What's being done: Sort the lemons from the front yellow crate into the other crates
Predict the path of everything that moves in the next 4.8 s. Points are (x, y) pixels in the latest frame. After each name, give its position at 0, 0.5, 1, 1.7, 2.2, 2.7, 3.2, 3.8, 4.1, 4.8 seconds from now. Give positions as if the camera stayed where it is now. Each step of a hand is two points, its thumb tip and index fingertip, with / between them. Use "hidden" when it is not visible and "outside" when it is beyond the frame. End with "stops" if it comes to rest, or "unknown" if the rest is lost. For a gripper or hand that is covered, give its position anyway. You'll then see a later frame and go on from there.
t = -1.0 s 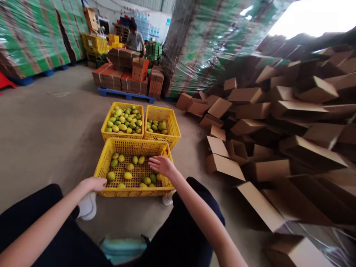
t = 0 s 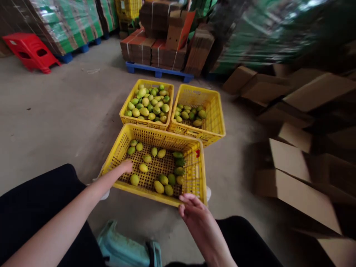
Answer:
green-tipped lemon: (129, 166) (131, 166) (181, 181) (185, 188) (174, 182) (177, 164) (167, 158) (168, 161) (162, 167) (172, 157)
pointed yellow lemon: (147, 158) (147, 158) (147, 158) (149, 155) (153, 145) (151, 155) (143, 156) (146, 149) (137, 152) (141, 150)
left hand: (139, 163)/(138, 161) (138, 165)/(135, 163) (164, 160)/(166, 160) (153, 158)/(149, 157) (154, 151)/(152, 143) (152, 164)/(155, 148) (145, 172)/(141, 142) (137, 159)/(146, 142) (141, 148)/(145, 150) (152, 166)/(145, 143)
right hand: (183, 203)/(186, 194) (192, 192)/(199, 192) (186, 170)/(181, 171) (194, 173)/(183, 178) (177, 174)/(178, 173) (165, 176)/(184, 158) (154, 167)/(171, 150) (174, 159)/(171, 158) (165, 155)/(156, 159) (158, 162)/(177, 151)

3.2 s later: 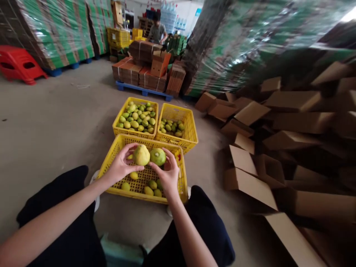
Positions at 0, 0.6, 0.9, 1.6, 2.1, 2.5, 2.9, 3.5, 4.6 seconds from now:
green-tipped lemon: (157, 157) (159, 157) (154, 164) (161, 155) (156, 155) (156, 156) (162, 159) (165, 156) (163, 152)
pointed yellow lemon: (141, 155) (144, 149) (136, 153) (141, 150) (138, 150) (137, 154) (136, 148) (142, 144) (149, 150)
left hand: (144, 166)/(139, 146) (139, 154)/(143, 145) (141, 149)/(141, 152) (149, 160)/(143, 145) (141, 154)/(142, 145) (138, 146)/(141, 149) (135, 135)/(144, 140) (141, 136)/(146, 133) (146, 145)/(150, 141)
right hand: (150, 162)/(161, 149) (164, 153)/(161, 155) (157, 152)/(150, 157) (153, 157)/(165, 148) (154, 158)/(156, 151) (158, 152)/(157, 151) (166, 152)/(158, 150) (175, 147)/(170, 147) (171, 148)/(164, 145)

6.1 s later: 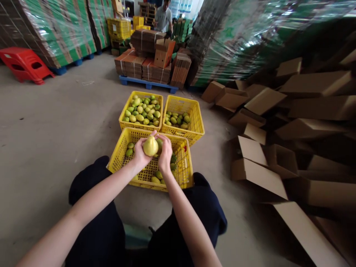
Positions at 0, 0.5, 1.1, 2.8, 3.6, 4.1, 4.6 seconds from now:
green-tipped lemon: (160, 145) (157, 143) (154, 140) (131, 141) (118, 143) (132, 167) (157, 159)
pointed yellow lemon: (150, 146) (151, 148) (168, 147) (156, 163) hidden hidden hidden
right hand: (163, 141)/(157, 139) (145, 146)/(149, 144) (155, 151)/(165, 141) (155, 155)/(157, 159) (151, 160)/(149, 160) (155, 187)/(155, 180) (165, 195)/(166, 181)

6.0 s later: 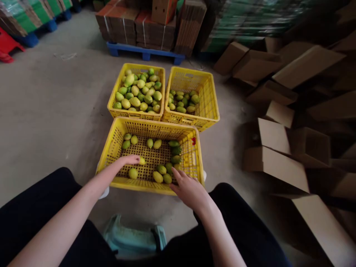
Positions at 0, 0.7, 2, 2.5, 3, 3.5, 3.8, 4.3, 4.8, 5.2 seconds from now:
oval yellow-green lemon: (134, 139) (138, 143) hidden (149, 207) (181, 157) (191, 175) (175, 180) (175, 182) (167, 172) (158, 169)
large yellow-green lemon: (157, 144) (157, 144) (160, 143) (159, 150) (147, 143) (146, 162) (148, 171) (147, 173) (144, 166) (147, 159)
left hand: (141, 152)/(140, 149) (143, 146)/(141, 142) (159, 149)/(157, 145) (158, 156)/(157, 148) (152, 155)/(147, 139) (154, 172)/(146, 148) (152, 175)/(149, 157) (147, 172)/(149, 161) (143, 158)/(154, 160) (146, 156)/(152, 140)
right hand: (170, 184)/(169, 169) (168, 185)/(167, 170) (155, 198)/(153, 197) (148, 206)/(150, 196) (173, 165)/(181, 151) (188, 173)/(200, 169) (179, 181)/(184, 181) (181, 184)/(177, 182) (171, 164)/(166, 162) (158, 157)/(154, 147)

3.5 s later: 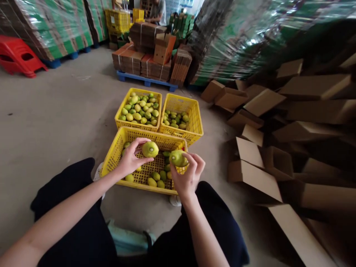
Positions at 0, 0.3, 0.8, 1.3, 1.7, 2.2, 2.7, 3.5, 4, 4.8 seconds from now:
oval yellow-green lemon: (177, 158) (168, 159) (168, 159) (162, 158) (156, 160) (151, 160) (144, 143) (148, 152) (143, 147) (137, 141)
large yellow-green lemon: (150, 150) (151, 153) (151, 153) (148, 153) (149, 151) (165, 156) (163, 151) (165, 152) (156, 157) (161, 151)
left hand: (154, 158)/(149, 143) (153, 159)/(152, 146) (150, 157)/(153, 147) (147, 148)/(153, 152) (149, 149)/(152, 141) (154, 154)/(153, 142) (151, 154)/(148, 137) (151, 155)/(155, 146) unknown
right hand: (176, 160)/(182, 153) (170, 164)/(172, 156) (171, 165)/(168, 156) (165, 152)/(162, 154) (157, 150)/(153, 146) (173, 152)/(155, 149) (155, 154)/(161, 146) (162, 156)/(168, 148) (160, 149)/(155, 156) (164, 141)/(160, 143)

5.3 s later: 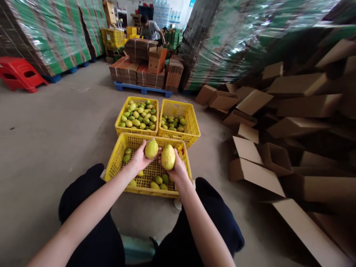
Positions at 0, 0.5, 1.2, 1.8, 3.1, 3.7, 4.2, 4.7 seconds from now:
large yellow-green lemon: (168, 157) (177, 162) (171, 157) (161, 158) (158, 157) (164, 152) (163, 151) (167, 146)
left hand: (148, 138)/(154, 137) (152, 139)/(162, 140) (151, 136)/(156, 144) (153, 143)/(158, 151) unknown
right hand: (173, 145)/(168, 150) (179, 149)/(170, 154) (179, 144)/(168, 149) (166, 148)/(157, 150) (163, 146)/(160, 149) (166, 146)/(164, 145) (166, 145)/(161, 147) (161, 148)/(167, 143)

